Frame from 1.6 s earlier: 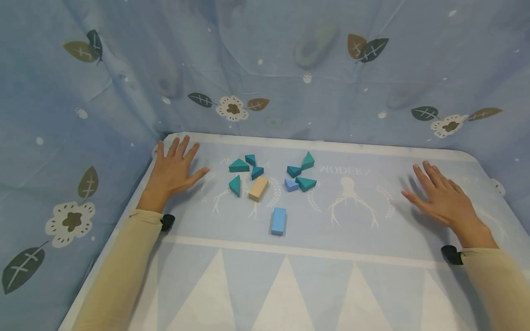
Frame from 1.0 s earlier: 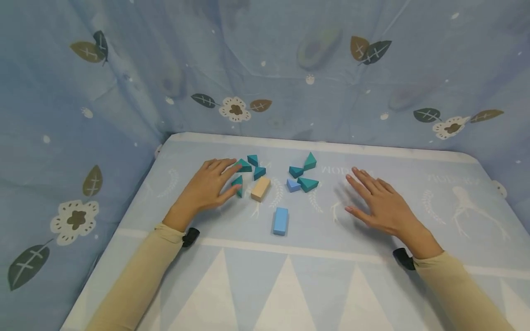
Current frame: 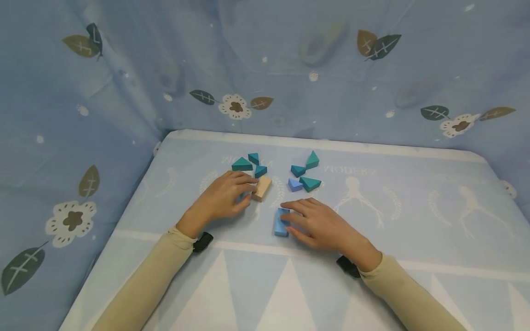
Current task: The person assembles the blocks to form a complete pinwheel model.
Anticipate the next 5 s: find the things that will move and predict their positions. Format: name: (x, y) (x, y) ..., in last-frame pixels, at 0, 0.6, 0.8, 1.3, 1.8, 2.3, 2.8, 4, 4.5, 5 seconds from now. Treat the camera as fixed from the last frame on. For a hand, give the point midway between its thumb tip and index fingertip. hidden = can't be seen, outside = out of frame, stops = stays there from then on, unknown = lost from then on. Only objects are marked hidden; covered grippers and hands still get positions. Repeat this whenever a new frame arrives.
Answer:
light blue rectangular block: (282, 222) (281, 221) (280, 221) (276, 221) (274, 220) (272, 219) stops
tan wooden rectangular block: (262, 188) (262, 188) (264, 189) (266, 189) (269, 191) stops
left hand: (251, 194) (252, 196) (253, 196) (255, 198) (258, 200) (262, 202) stops
right hand: (281, 225) (281, 233) (281, 234) (279, 233) (278, 234) (277, 234) (277, 234) (277, 234) (278, 233) (290, 212)

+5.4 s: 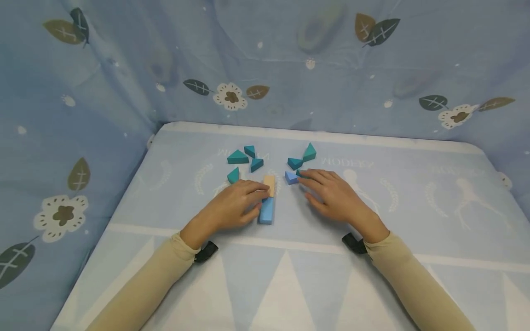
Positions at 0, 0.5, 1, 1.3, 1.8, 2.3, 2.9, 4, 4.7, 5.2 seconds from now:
small light blue triangular block: (291, 177) (289, 177) (286, 174) (281, 171) (275, 170) (271, 171) (268, 171) hidden (268, 172) (268, 172)
left hand: (263, 201) (266, 212) stops
right hand: (298, 187) (290, 185) (286, 182) (282, 175) (279, 176) (275, 178) (270, 181) unknown

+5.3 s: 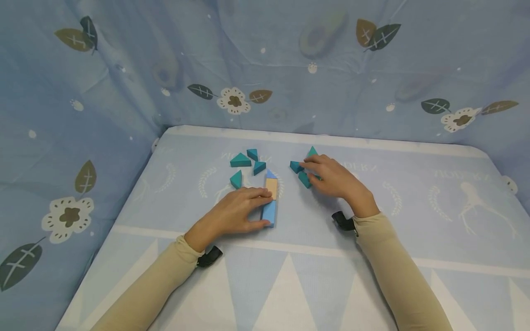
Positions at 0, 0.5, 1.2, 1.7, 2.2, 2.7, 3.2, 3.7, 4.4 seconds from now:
large teal triangular block: (306, 179) (306, 179) (306, 179) (304, 180) (297, 175) (288, 173) (282, 172) (277, 171) (273, 171)
right hand: (302, 170) (297, 176) (294, 174) (305, 183) (300, 185) (291, 183) (284, 183) (281, 183) (278, 184)

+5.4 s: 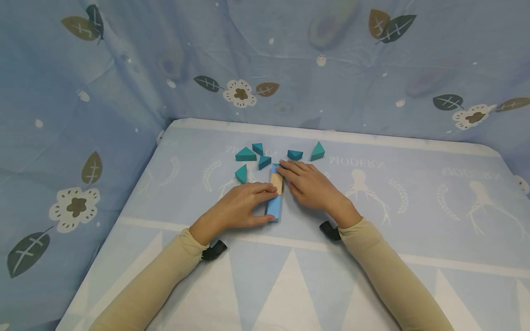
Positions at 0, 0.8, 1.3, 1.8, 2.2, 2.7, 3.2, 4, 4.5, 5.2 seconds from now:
small dark teal triangular block: (295, 154) (295, 154) (295, 154) (295, 154) (295, 154) (295, 154) (292, 155) (290, 155) (285, 156) (283, 158)
right hand: (280, 176) (279, 178) (279, 179) (279, 179) (279, 179) (279, 178) (293, 162) (289, 160) (286, 161) (284, 163)

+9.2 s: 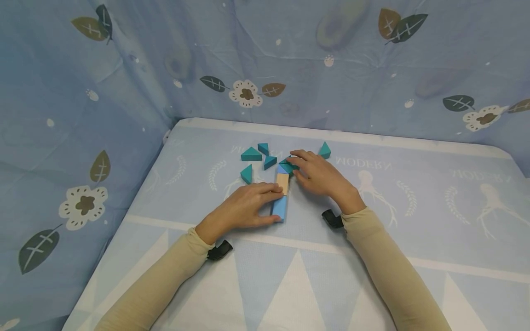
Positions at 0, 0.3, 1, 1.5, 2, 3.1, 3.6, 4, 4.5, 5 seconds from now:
large teal triangular block: (325, 151) (325, 151) (325, 151) (325, 151) (324, 152) (314, 153) (311, 152) (309, 152) stops
right hand: (288, 166) (286, 166) (284, 168) (295, 160) (326, 153) (313, 158) (309, 157) stops

